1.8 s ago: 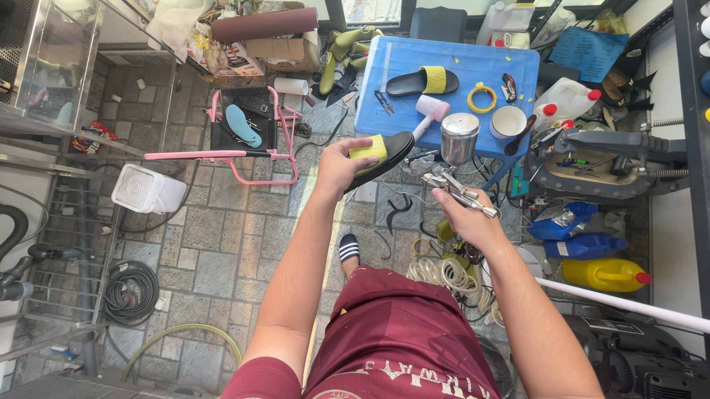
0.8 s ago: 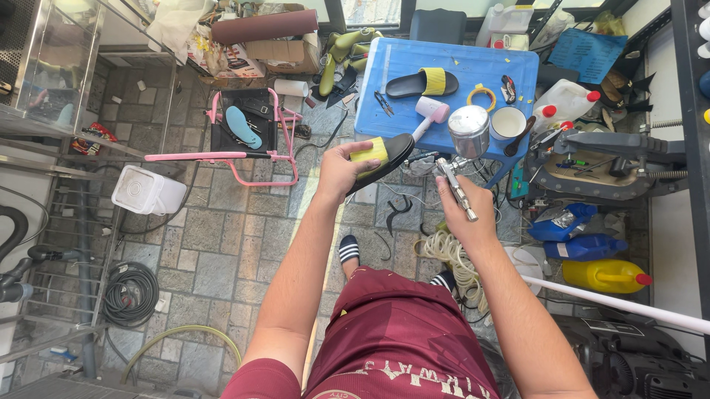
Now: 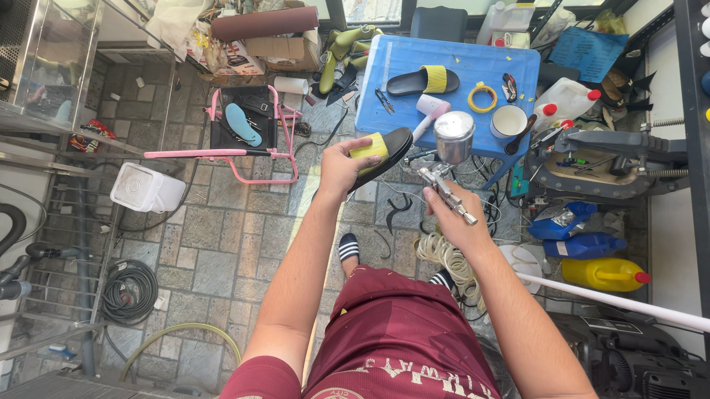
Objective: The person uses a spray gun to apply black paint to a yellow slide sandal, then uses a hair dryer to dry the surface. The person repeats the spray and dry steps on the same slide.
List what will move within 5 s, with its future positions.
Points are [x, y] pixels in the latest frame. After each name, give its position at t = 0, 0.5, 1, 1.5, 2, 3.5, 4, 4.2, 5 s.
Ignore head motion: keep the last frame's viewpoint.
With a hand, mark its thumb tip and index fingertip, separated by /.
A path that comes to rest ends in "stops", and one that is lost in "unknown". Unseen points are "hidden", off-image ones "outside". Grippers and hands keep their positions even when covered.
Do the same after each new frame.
black slide sandal with yellow strap: [372, 160] [375, 160] [375, 161] [374, 162] [373, 164] [408, 158] [407, 175] [402, 186] [384, 174]
silver spray gun with paint cup: [443, 178] [437, 174] [429, 185] [430, 190] [428, 190] [452, 183] [461, 185] [458, 186] [448, 172]
left hand: [378, 161]/[371, 140] [380, 155]/[372, 138] [380, 155]/[372, 138] [379, 154]/[371, 138] [373, 152]/[371, 139] [403, 166]/[398, 136] [397, 176]/[399, 144] [393, 170]/[405, 133] [370, 160]/[394, 131]
right hand: [427, 189]/[430, 194] [426, 186]/[430, 195] [418, 196]/[422, 205] [414, 201]/[418, 214] [414, 199]/[418, 207] [405, 198]/[428, 195] [417, 201]/[438, 196] [416, 202]/[435, 200] [440, 184]/[446, 190]

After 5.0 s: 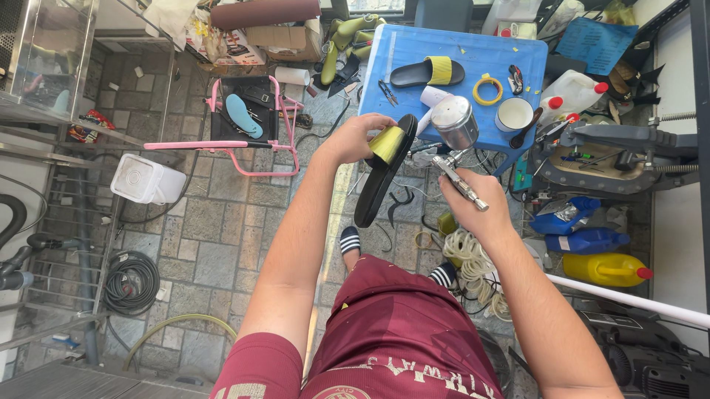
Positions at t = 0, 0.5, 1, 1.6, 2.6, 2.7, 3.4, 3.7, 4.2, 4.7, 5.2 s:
silver spray gun with paint cup: [451, 167] [442, 177] [435, 186] [445, 180] [436, 184] [433, 186] [431, 200] [435, 200] [435, 189] [437, 187] [434, 195]
left hand: [372, 154]/[397, 125] [372, 156]/[395, 125] [368, 155]/[393, 122] [370, 156]/[394, 125] [367, 155]/[389, 124] [367, 156]/[389, 123] [363, 154]/[385, 122] [363, 154]/[385, 123] [364, 155]/[386, 124] [365, 152]/[382, 121] [363, 149]/[380, 119]
right hand: [442, 180]/[448, 186] [433, 189]/[437, 194] [426, 199]/[434, 206] [429, 190]/[439, 199] [426, 195]/[434, 204] [425, 198]/[434, 207] [420, 218]/[424, 223] [423, 218]/[422, 216] [425, 204]/[432, 210] [428, 197]/[438, 206] [428, 209]/[433, 211]

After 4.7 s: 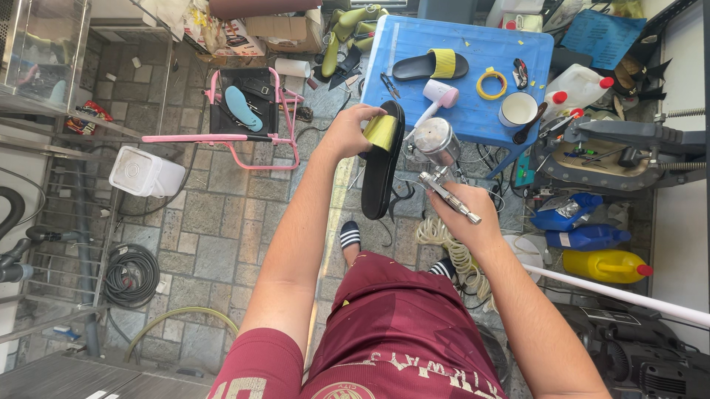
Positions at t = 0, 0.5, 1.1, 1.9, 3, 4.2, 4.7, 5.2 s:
silver spray gun with paint cup: [439, 183] [437, 191] [461, 196] [489, 177] [463, 178] [484, 173] [464, 177] [467, 178]
left hand: [367, 146]/[385, 115] [365, 144]/[382, 113] [366, 144]/[367, 110] [389, 169]/[351, 161] [388, 169]/[353, 161] [386, 165]/[349, 158] stops
right hand: [430, 193]/[440, 202] [430, 205]/[435, 207] [443, 208]/[443, 202] [469, 179]/[471, 198] [443, 185]/[439, 200] [466, 176]/[467, 191] [444, 183]/[446, 194] [447, 184]/[445, 199]

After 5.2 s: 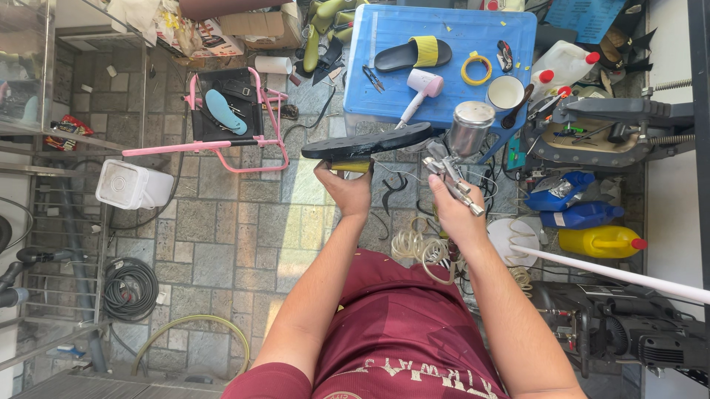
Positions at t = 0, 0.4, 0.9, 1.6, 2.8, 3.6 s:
black slide sandal with yellow strap: [365, 145] [370, 147] [370, 146] [373, 143] [381, 150] [382, 144]
silver spray gun with paint cup: [453, 171] [484, 168] [477, 168] [458, 173] [495, 177] [479, 182]
left hand: [371, 162]/[332, 158] [373, 164]/[334, 154] [374, 163]/[337, 157] [376, 158]/[341, 154] [375, 164]/[353, 150] [376, 160]/[354, 147]
right hand: [433, 179]/[433, 194] [462, 174]/[460, 183] [459, 172]/[461, 189] [436, 181]/[435, 196] [475, 182]/[478, 188] [459, 190]/[456, 193]

